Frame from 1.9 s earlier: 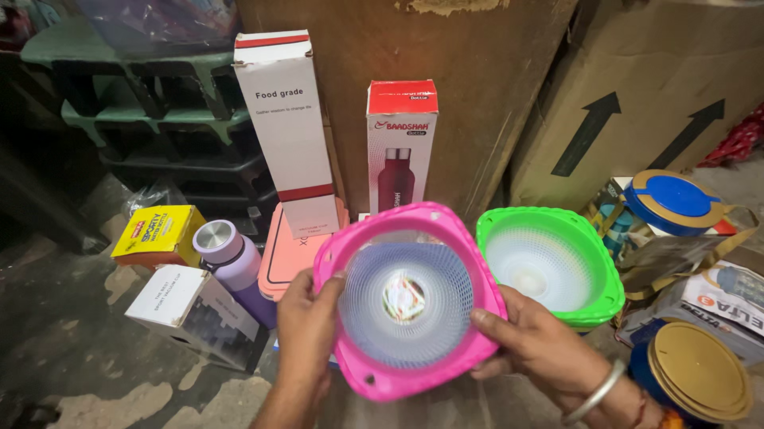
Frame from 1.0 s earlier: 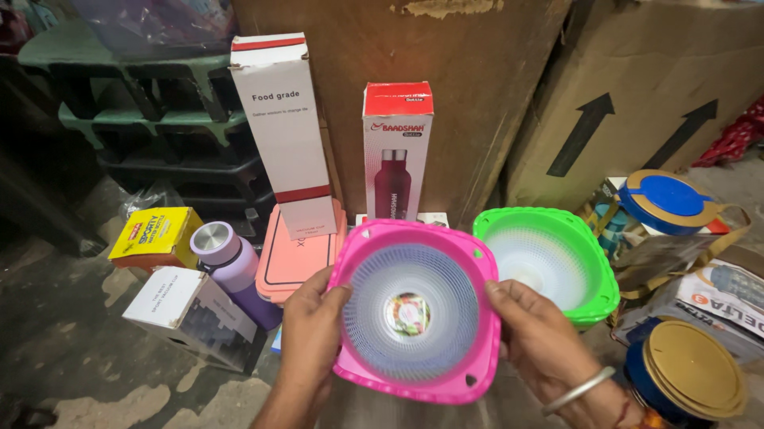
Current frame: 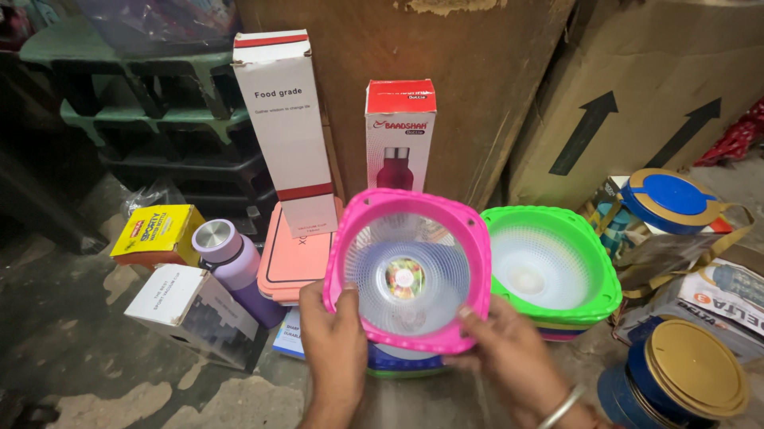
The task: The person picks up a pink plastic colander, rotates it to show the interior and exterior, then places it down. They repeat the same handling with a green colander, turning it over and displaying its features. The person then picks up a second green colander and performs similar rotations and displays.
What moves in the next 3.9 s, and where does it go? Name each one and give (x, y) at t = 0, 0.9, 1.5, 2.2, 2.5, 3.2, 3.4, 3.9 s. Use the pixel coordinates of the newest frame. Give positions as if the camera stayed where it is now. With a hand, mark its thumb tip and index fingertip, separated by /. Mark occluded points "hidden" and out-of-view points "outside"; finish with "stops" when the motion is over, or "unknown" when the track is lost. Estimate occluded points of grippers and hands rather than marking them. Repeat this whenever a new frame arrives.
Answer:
pink-rimmed plastic colander: (407, 273) (419, 304) (430, 315) (424, 265) (412, 264) (402, 258) (440, 250) (418, 237)
left hand: (348, 290)/(338, 284) (333, 269)/(361, 268) (370, 291)/(371, 282) (365, 286)/(375, 272) (352, 274)/(364, 256) (352, 273)/(346, 239) (416, 303)/(383, 253) (369, 286)/(347, 243)
right hand: (464, 307)/(457, 302) (494, 284)/(486, 292) (512, 277)/(495, 262) (399, 382)/(385, 324) (451, 339)/(437, 304) (447, 340)/(431, 308) (425, 345)/(413, 317) (424, 344)/(416, 304)

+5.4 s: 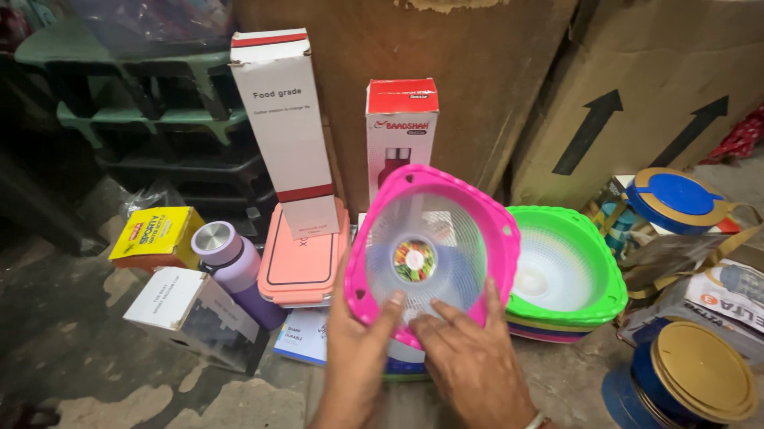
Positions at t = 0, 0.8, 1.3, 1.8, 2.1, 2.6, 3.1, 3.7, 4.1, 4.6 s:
pink-rimmed plastic colander: (427, 257) (425, 290) (438, 307) (432, 303) (409, 294) (406, 281) (409, 308) (408, 317) (420, 291) (422, 292)
left hand: (398, 297)/(362, 249) (366, 283)/(369, 263) (381, 293)/(387, 281) (379, 287)/(388, 275) (352, 279)/(359, 262) (363, 274)/(352, 232) (391, 278)/(368, 248) (312, 252)/(333, 274) (358, 276)/(365, 282) (367, 279)/(380, 290)
right hand: (433, 350)/(420, 323) (428, 382)/(413, 339) (418, 354)/(414, 314) (409, 369)/(437, 336) (391, 411)/(379, 354) (423, 372)/(418, 350) (431, 373)/(410, 349) (477, 337)/(458, 299) (497, 277)/(480, 258) (492, 282)/(493, 252)

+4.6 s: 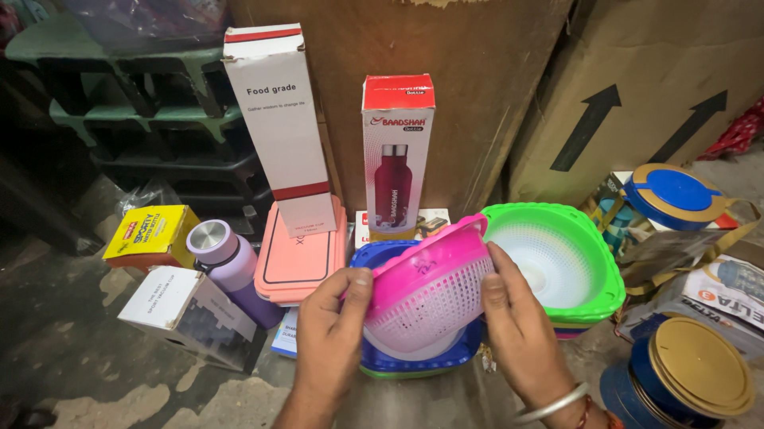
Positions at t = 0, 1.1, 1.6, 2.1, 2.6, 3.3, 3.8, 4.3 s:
pink-rimmed plastic colander: (420, 290) (437, 297) (442, 286) (440, 301) (431, 295) (438, 288) (436, 299) (438, 299)
left hand: (364, 276)/(378, 288) (401, 290)/(415, 280) (390, 287)/(410, 278) (383, 287)/(406, 283) (386, 288)/(404, 282) (379, 284)/(399, 284) (391, 291)/(400, 329) (388, 286)/(402, 329)
right hand: (489, 279)/(491, 249) (431, 305)/(469, 257) (420, 339)/(405, 303) (481, 272)/(490, 242) (395, 367)/(419, 275) (443, 305)/(492, 240) (459, 293)/(475, 240) (413, 350)/(419, 292)

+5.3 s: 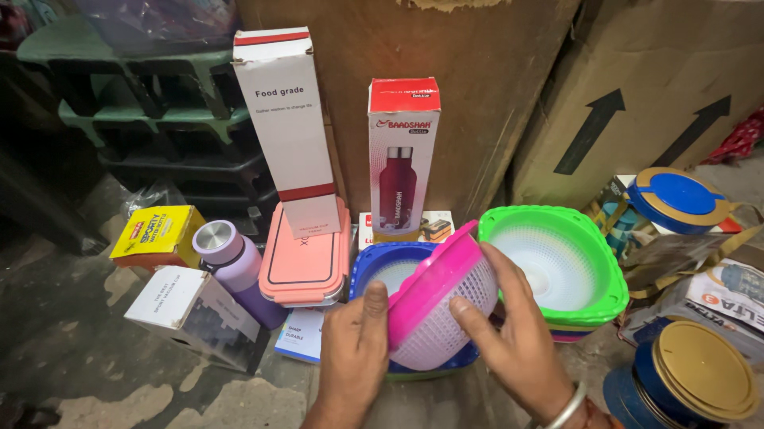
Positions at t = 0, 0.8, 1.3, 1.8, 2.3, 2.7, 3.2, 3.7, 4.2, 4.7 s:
pink-rimmed plastic colander: (439, 298) (439, 317) (427, 305) (433, 292) (431, 307) (431, 313) (438, 303) (438, 299) (432, 309) (432, 304)
left hand: (377, 286)/(377, 334) (388, 286)/(383, 335) (378, 281)/(382, 329) (347, 274)/(389, 304) (372, 288)/(386, 339) (365, 283)/(375, 337) (375, 280)/(399, 293) (347, 279)/(389, 335) (354, 280)/(392, 332) (386, 293)/(406, 325)
right hand: (458, 305)/(482, 244) (500, 269)/(472, 257) (395, 376)/(471, 260) (471, 281)/(485, 249) (439, 327)/(444, 274) (432, 318)/(468, 253) (444, 315)/(489, 251) (460, 300)/(482, 244) (435, 321)/(465, 256) (419, 338)/(438, 279)

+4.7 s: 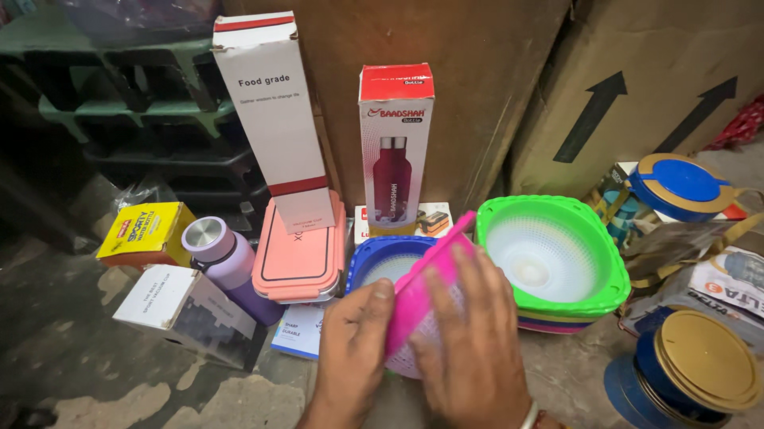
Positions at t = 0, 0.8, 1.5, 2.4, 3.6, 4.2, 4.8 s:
pink-rimmed plastic colander: (430, 298) (417, 276) (419, 284) (420, 286) (422, 282) (425, 285) (423, 295)
left hand: (383, 288)/(404, 320) (326, 271)/(370, 258) (310, 265)/(369, 252) (300, 264)/(375, 252) (338, 268)/(338, 239) (361, 288)/(336, 234) (364, 304)/(342, 256)
right hand: (417, 333)/(435, 272) (512, 258)/(453, 238) (442, 292)/(489, 223) (518, 262)/(516, 243) (522, 265)/(506, 237) (500, 282)/(494, 261) (491, 314)/(497, 261)

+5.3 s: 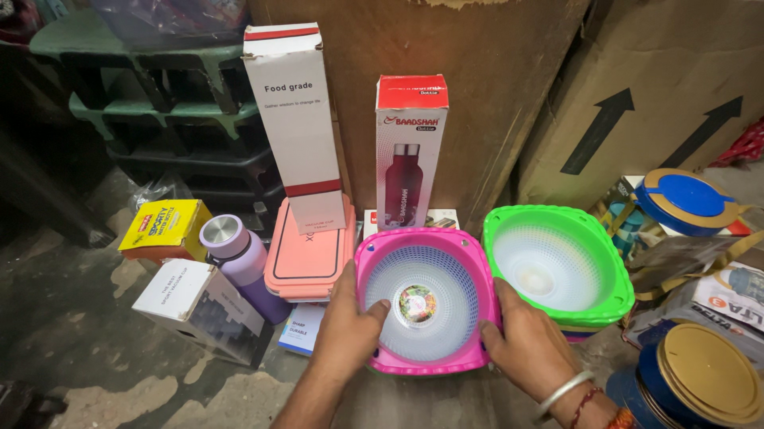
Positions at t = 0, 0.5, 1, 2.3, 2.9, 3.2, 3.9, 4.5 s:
pink-rimmed plastic colander: (424, 302) (422, 305) (420, 304) (397, 281) stops
green-rimmed plastic colander: (557, 265) (557, 265) (557, 265) (556, 262) (529, 221) (484, 315) (443, 304) (441, 299)
left hand: (386, 300)/(349, 258) (396, 306)/(347, 270) (397, 315)/(366, 291) (393, 299)/(380, 288) (414, 290)/(400, 270) (363, 268)/(380, 250) (381, 283)/(392, 303) (391, 285)/(398, 321)
right hand: (486, 325)/(495, 276) (483, 323)/(495, 286) (474, 331)/(486, 292) (526, 312)/(529, 296) (561, 269)/(559, 252) (563, 268)/(537, 270) (469, 301)/(488, 258) (462, 292)/(479, 249)

